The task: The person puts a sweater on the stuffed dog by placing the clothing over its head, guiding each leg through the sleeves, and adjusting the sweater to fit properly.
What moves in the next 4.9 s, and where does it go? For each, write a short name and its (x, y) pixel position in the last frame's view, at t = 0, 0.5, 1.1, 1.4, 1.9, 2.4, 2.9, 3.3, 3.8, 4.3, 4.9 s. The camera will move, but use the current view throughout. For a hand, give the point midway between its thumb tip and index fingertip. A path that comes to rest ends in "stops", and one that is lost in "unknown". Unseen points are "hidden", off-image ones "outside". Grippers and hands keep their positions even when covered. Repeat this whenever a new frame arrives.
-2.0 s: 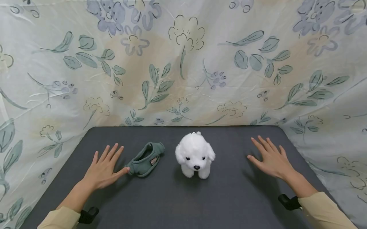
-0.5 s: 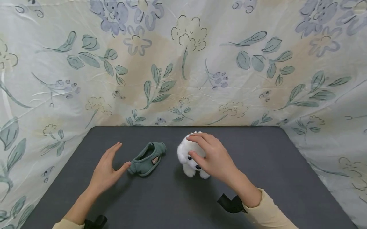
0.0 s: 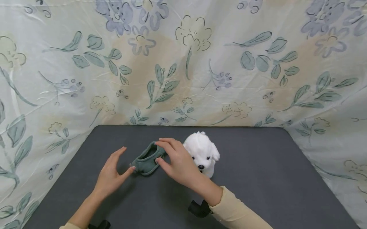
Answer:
small green sweater: (148, 159) (148, 159) (147, 159) (148, 159) (148, 161) (147, 162) (139, 161) (131, 156) (138, 146) (165, 137) (193, 137)
left hand: (130, 158) (133, 162) (137, 162) (139, 161) (138, 164) (135, 166) (125, 163) (115, 155) (121, 145) (148, 134) (176, 131)
right hand: (157, 153) (152, 157) (158, 149) (160, 148) (160, 152) (160, 153) (153, 152) (146, 148) (157, 139) (185, 130) (211, 132)

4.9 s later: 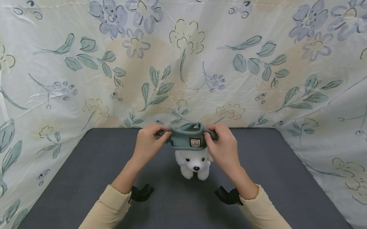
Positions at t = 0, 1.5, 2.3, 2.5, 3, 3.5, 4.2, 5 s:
small green sweater: (188, 137) (195, 145) (194, 145) (195, 148) (197, 159) (197, 165) stops
white stuffed dog: (194, 160) (194, 160) (194, 160) (194, 160) (202, 155) (200, 153) (200, 150) (205, 151)
left hand: (171, 132) (179, 148) (182, 153) (182, 157) (184, 169) (184, 177) (183, 172) (194, 146)
right hand: (206, 132) (216, 151) (208, 156) (210, 160) (211, 171) (211, 178) (211, 171) (204, 149)

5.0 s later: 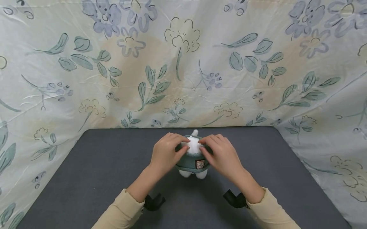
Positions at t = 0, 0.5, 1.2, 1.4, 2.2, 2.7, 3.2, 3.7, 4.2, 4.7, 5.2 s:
small green sweater: (193, 162) (193, 164) (194, 167) (194, 168) (194, 170) (194, 170) (194, 168) (193, 169) (192, 171) (190, 171) (187, 169)
left hand: (190, 146) (191, 150) (195, 150) (195, 150) (192, 151) (189, 154) (189, 152) (190, 152) stops
right hand: (201, 148) (202, 151) (201, 153) (201, 154) (200, 153) (200, 152) (205, 148) (204, 152) (205, 156) (206, 159) (206, 160)

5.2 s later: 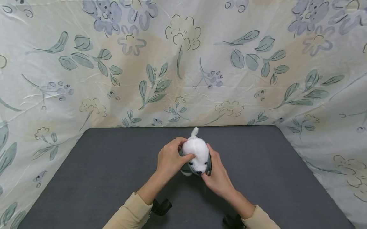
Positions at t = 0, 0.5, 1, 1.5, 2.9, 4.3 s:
right hand: (207, 160) (206, 158) (208, 153) (209, 152) (214, 151) (198, 150)

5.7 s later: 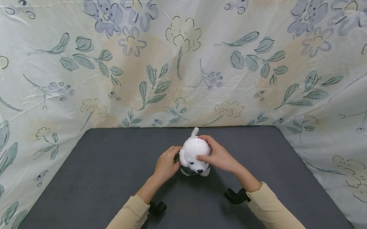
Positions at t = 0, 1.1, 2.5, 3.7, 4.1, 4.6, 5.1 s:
small green sweater: (188, 170) (192, 171) (192, 162) (190, 157) (189, 157) (187, 157) (183, 155)
white stuffed dog: (195, 156) (195, 155) (193, 170) (188, 171) (186, 171) stops
left hand: (183, 155) (189, 155) (186, 160) (179, 153) (183, 160) (176, 161) (172, 162)
right hand: (198, 147) (204, 155) (199, 158) (200, 158) (197, 156) (202, 153) (191, 164)

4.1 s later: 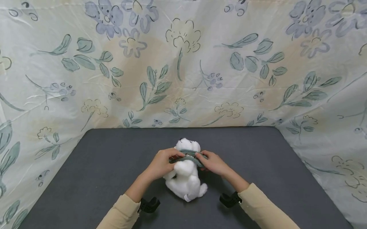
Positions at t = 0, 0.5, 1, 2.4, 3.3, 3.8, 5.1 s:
small green sweater: (189, 157) (187, 157) (183, 155) (180, 155) (176, 162) (181, 161) (181, 164)
left hand: (183, 160) (176, 161) (172, 162) (176, 167) (184, 166) (184, 165) (184, 170)
right hand: (197, 156) (202, 153) (191, 164) (188, 161) (182, 165) (186, 161) (190, 167)

